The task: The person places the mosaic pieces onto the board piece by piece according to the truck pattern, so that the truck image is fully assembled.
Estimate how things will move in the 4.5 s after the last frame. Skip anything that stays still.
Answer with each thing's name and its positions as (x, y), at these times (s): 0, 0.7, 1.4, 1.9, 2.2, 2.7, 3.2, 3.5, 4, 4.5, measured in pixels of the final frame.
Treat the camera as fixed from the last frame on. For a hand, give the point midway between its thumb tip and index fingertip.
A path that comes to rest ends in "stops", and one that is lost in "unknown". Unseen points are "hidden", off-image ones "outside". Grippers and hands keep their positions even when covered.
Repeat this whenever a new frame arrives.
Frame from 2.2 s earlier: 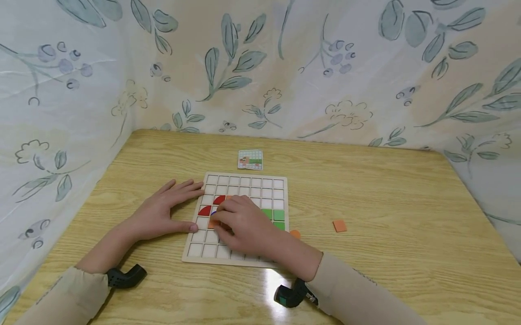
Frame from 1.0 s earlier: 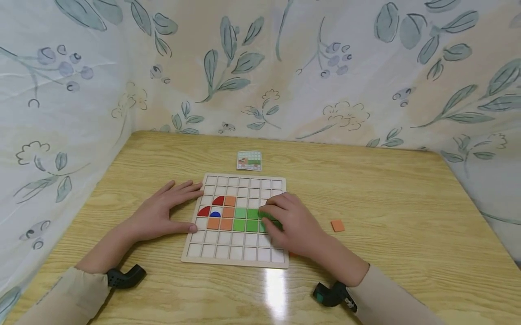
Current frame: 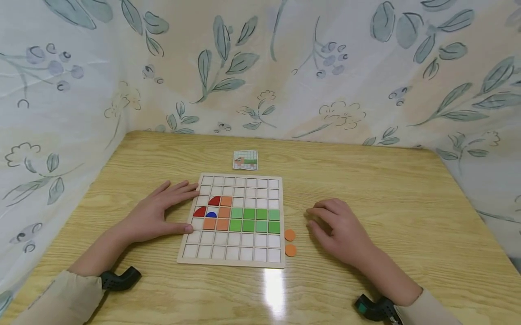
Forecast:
orange square tile: (333, 226) (333, 226) (333, 226) (327, 222) (314, 221) (285, 223) (257, 224) (241, 224) (219, 225) (202, 226)
right hand: (311, 219) (333, 229) (335, 227) (329, 224) (316, 223) (285, 224) (257, 226) (241, 227) (218, 228) (199, 227)

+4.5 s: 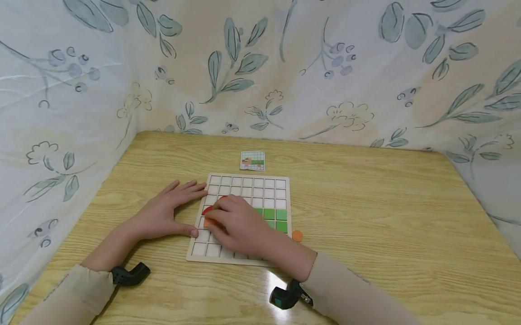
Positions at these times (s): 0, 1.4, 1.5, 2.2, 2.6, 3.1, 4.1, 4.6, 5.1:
right hand: (206, 224) (204, 225) (205, 225) (220, 229) (243, 230) (270, 228) (299, 242) (300, 243) (295, 241)

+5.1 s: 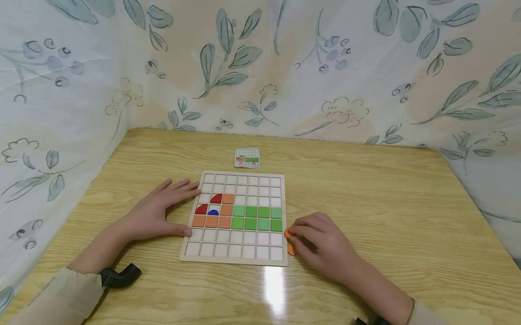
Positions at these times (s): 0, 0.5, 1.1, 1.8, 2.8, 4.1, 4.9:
orange round tile: (290, 233) (268, 239) (262, 237) (262, 237) (262, 237) (262, 237) hidden
orange round tile: (292, 249) (292, 249) (292, 249) (292, 249) (292, 249) (276, 237) (225, 233)
right hand: (291, 237) (269, 242) (263, 243) (273, 243) (289, 250) (272, 242) (220, 238)

